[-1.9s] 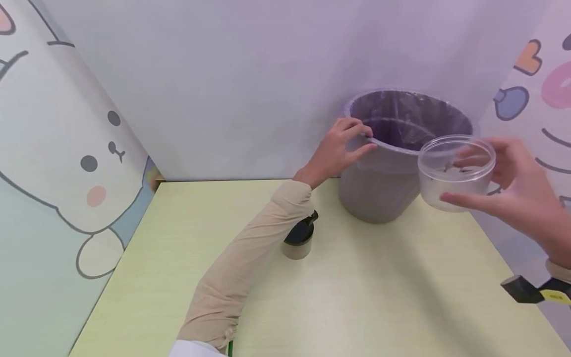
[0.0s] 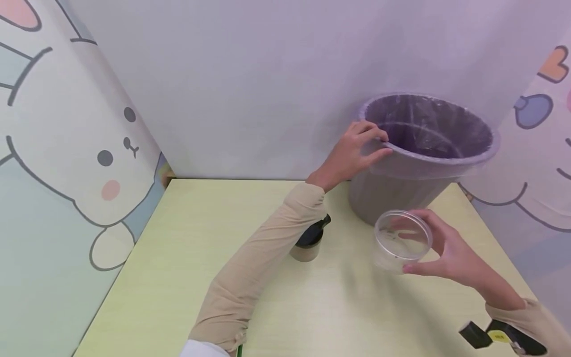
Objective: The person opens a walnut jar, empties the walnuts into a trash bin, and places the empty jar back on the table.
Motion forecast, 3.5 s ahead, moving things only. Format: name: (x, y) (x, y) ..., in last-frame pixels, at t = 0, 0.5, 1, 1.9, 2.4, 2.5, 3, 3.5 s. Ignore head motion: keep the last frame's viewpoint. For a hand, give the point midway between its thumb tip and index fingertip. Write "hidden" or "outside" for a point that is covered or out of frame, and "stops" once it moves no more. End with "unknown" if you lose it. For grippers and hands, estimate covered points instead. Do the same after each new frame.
empty clear plastic jar: (401, 241) (374, 262) (349, 277) (314, 297) (307, 301) stops
right hand: (409, 245) (381, 263) (355, 279) (320, 302) (311, 308) (311, 306) (321, 301) (333, 282)

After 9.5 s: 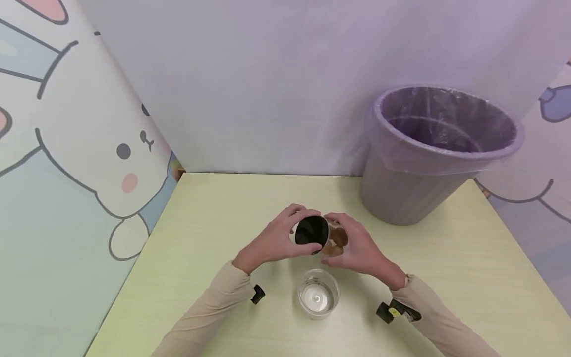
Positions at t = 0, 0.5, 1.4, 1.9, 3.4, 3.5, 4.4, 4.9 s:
left hand: (320, 234) (320, 241) (318, 232) (316, 245) (321, 235) (321, 238) (321, 235) (314, 234)

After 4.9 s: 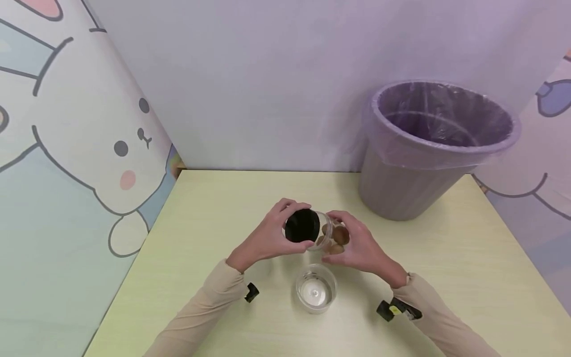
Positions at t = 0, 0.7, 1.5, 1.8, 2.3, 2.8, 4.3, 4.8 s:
clear jar of walnuts: (330, 234) (329, 234) (331, 233) (332, 233) (334, 233) (336, 235) (355, 232) (368, 233)
black round lid: (302, 227) (288, 227) (278, 223) (276, 223) (276, 224) (271, 228) (272, 234) (272, 234)
left hand: (312, 228) (299, 227) (287, 223) (284, 222) (280, 223) (276, 226) (281, 217) (294, 202)
right hand: (326, 240) (330, 240) (333, 239) (333, 239) (336, 239) (338, 241) (357, 237) (371, 237)

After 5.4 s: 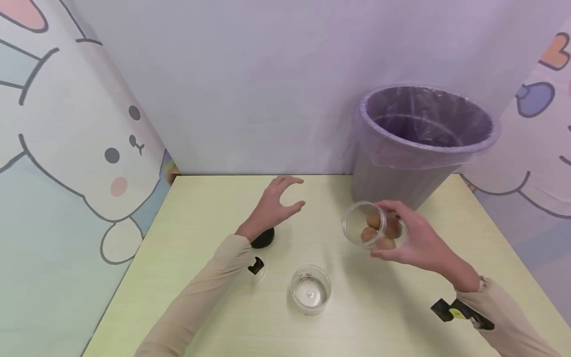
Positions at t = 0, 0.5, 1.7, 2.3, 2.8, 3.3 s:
clear jar of walnuts: (374, 227) (384, 222) (406, 211) (418, 202) (438, 190) (476, 170)
left hand: (304, 193) (319, 184) (354, 152) (365, 140) (381, 134) (391, 138)
right hand: (378, 233) (390, 229) (413, 217) (425, 209) (447, 199) (491, 179)

